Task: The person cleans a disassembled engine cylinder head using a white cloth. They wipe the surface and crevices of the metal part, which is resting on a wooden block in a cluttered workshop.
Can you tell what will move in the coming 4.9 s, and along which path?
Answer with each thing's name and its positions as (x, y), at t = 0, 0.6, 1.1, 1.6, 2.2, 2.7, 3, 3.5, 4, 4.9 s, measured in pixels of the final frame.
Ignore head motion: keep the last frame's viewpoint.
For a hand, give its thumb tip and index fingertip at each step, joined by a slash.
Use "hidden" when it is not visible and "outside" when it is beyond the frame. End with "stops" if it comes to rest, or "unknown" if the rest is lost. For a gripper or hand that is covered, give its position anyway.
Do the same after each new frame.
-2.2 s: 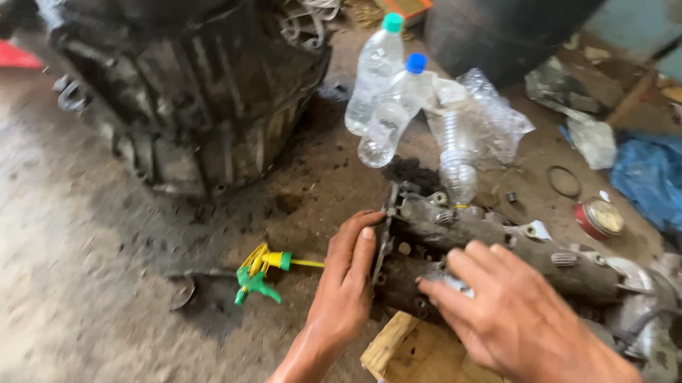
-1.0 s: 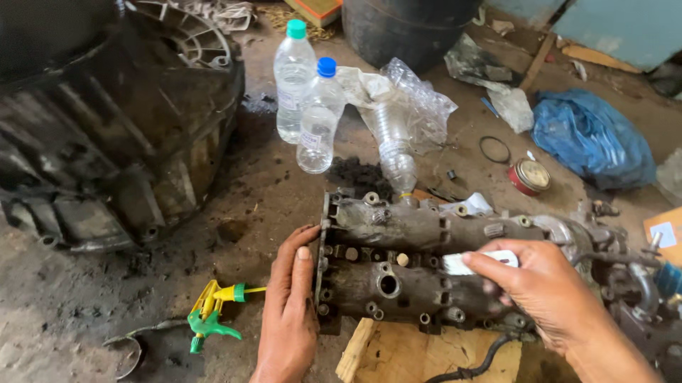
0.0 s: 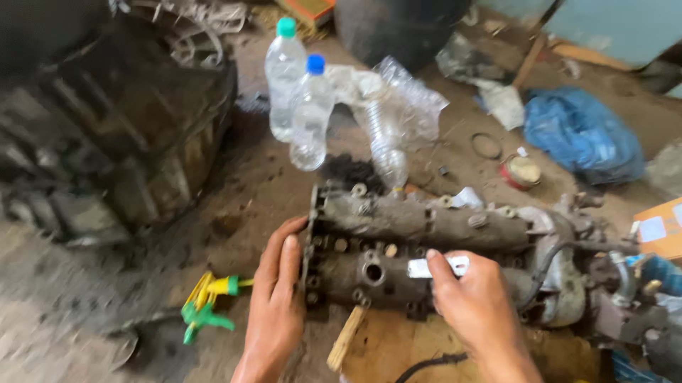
flat metal scraper blade: (439, 267) (420, 255) (420, 253) (424, 274) (444, 278) (458, 279) (501, 244) (472, 225) (460, 235) (575, 289)
left hand: (291, 239)/(307, 222) (291, 240)/(303, 225) (311, 240)/(300, 223) (315, 244)/(306, 224) (318, 241)/(308, 222) (315, 241)/(305, 221) (327, 235)/(304, 202) (320, 230)/(306, 204) (324, 234)/(307, 196) (537, 281)/(522, 263)
right hand: (421, 248)/(422, 269) (418, 249)/(422, 267) (420, 245)/(424, 267) (425, 267)/(430, 277) (427, 264)/(434, 282) (453, 268)/(456, 278) (497, 242)/(487, 248) (462, 218)/(447, 239) (455, 233)/(445, 236) (631, 320)/(627, 311)

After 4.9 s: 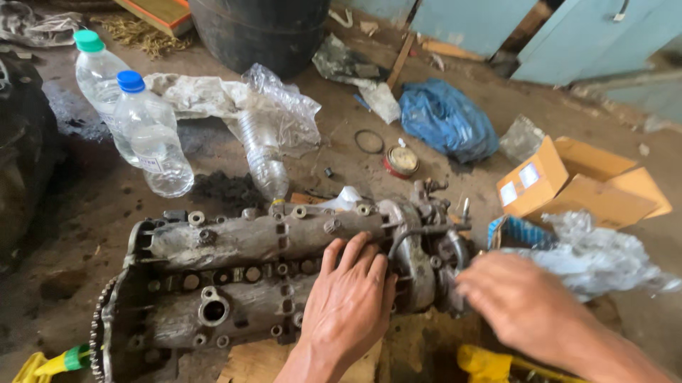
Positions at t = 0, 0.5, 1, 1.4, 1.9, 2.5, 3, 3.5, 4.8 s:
flat metal scraper blade: (432, 274) (485, 285) (489, 299) (468, 288) (455, 309) (455, 296) (458, 324) (443, 320) (487, 283)
left hand: (390, 278)/(378, 263) (397, 278)/(379, 267) (390, 273)/(375, 264) (393, 271)/(380, 266) (389, 281)/(377, 270) (394, 281)/(382, 272) (392, 276)/(382, 269) (389, 276)/(374, 267) (395, 294)/(368, 279)
right hand: (472, 294)/(470, 285) (499, 284)/(491, 292) (495, 294)/(499, 302) (474, 302)/(477, 294) (460, 316)/(464, 307) (464, 311)/(461, 291) (463, 326)/(471, 327) (452, 331)/(455, 327) (493, 293)/(490, 275)

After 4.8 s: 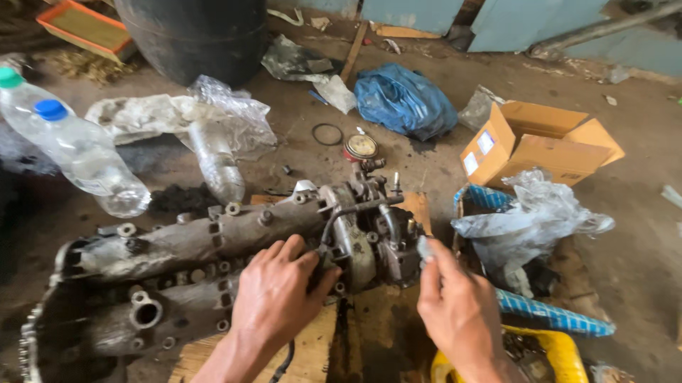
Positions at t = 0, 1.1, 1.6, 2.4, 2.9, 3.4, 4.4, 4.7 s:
flat metal scraper blade: (426, 251) (415, 258) (399, 246) (381, 195) (370, 163) (362, 175) (371, 170) (370, 174)
left hand: (336, 275)/(311, 264) (331, 267)/(311, 265) (333, 269)/(312, 266) (333, 265)/(315, 265) (336, 281)/(317, 280) (334, 280)/(317, 275) (333, 283)/(319, 277) (333, 286)/(318, 282)
right hand: (431, 260)/(430, 243) (427, 260)/(423, 248) (410, 275)/(402, 248) (398, 230)/(391, 213) (377, 169)/(373, 155) (384, 174)/(354, 170) (403, 180)/(374, 174) (386, 176)/(355, 170)

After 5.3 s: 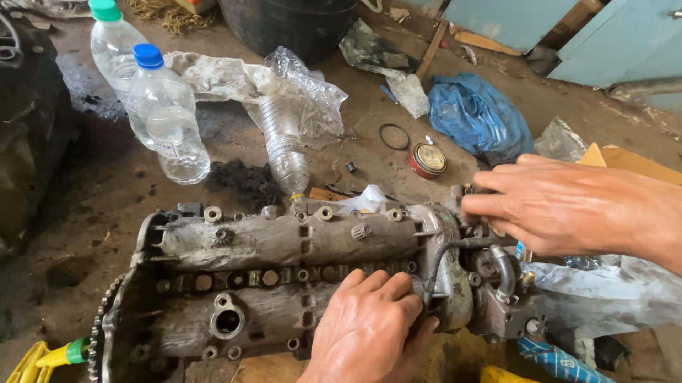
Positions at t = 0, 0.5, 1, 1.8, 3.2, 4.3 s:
flat metal scraper blade: (471, 216) (467, 209) hidden hidden (485, 221) (476, 188)
right hand: (496, 232)/(470, 213) (474, 222)/(459, 203) (464, 209)/(452, 197) (459, 209)/(455, 205) (525, 240)/(502, 217) (478, 195)/(479, 185)

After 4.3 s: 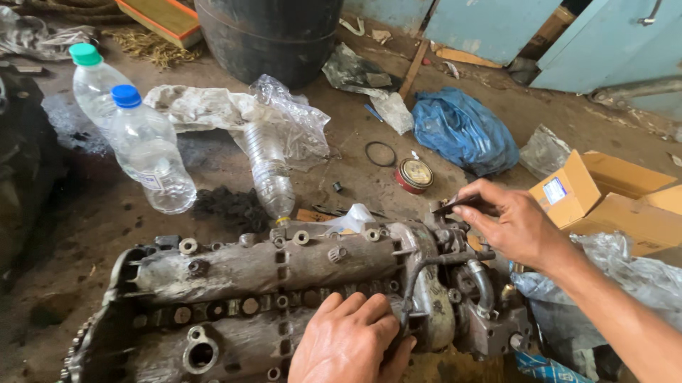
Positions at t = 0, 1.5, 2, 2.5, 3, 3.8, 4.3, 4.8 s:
flat metal scraper blade: (456, 204) (442, 206) (453, 207) (448, 201) (476, 183) (457, 226) (457, 233) (447, 215)
left hand: (409, 346)/(384, 340) (425, 340)/(390, 309) (439, 302)/(393, 224) (440, 300)/(394, 225) (458, 293)/(407, 217) (391, 283)/(392, 278) stops
right hand: (458, 211)/(459, 201) (446, 209)/(441, 195) (451, 210)/(446, 197) (449, 206)/(443, 196) (477, 193)/(468, 172) (459, 228)/(441, 211) (463, 240)/(446, 225) (451, 218)/(433, 205)

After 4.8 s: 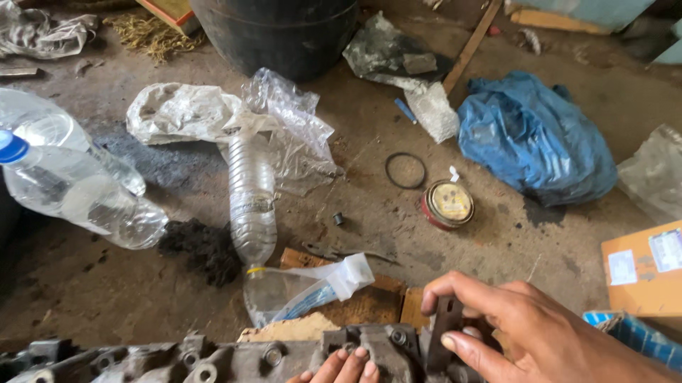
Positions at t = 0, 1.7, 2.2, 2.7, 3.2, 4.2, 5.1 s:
flat metal scraper blade: (442, 331) hidden (459, 345) (461, 348) (445, 327) (444, 316) (438, 331)
right hand: (444, 343)/(425, 304) (472, 364)/(461, 339) (474, 354)/(467, 319) (473, 350)/(469, 319) (463, 340)/(460, 307) (461, 332)/(459, 294) (455, 341)/(451, 307)

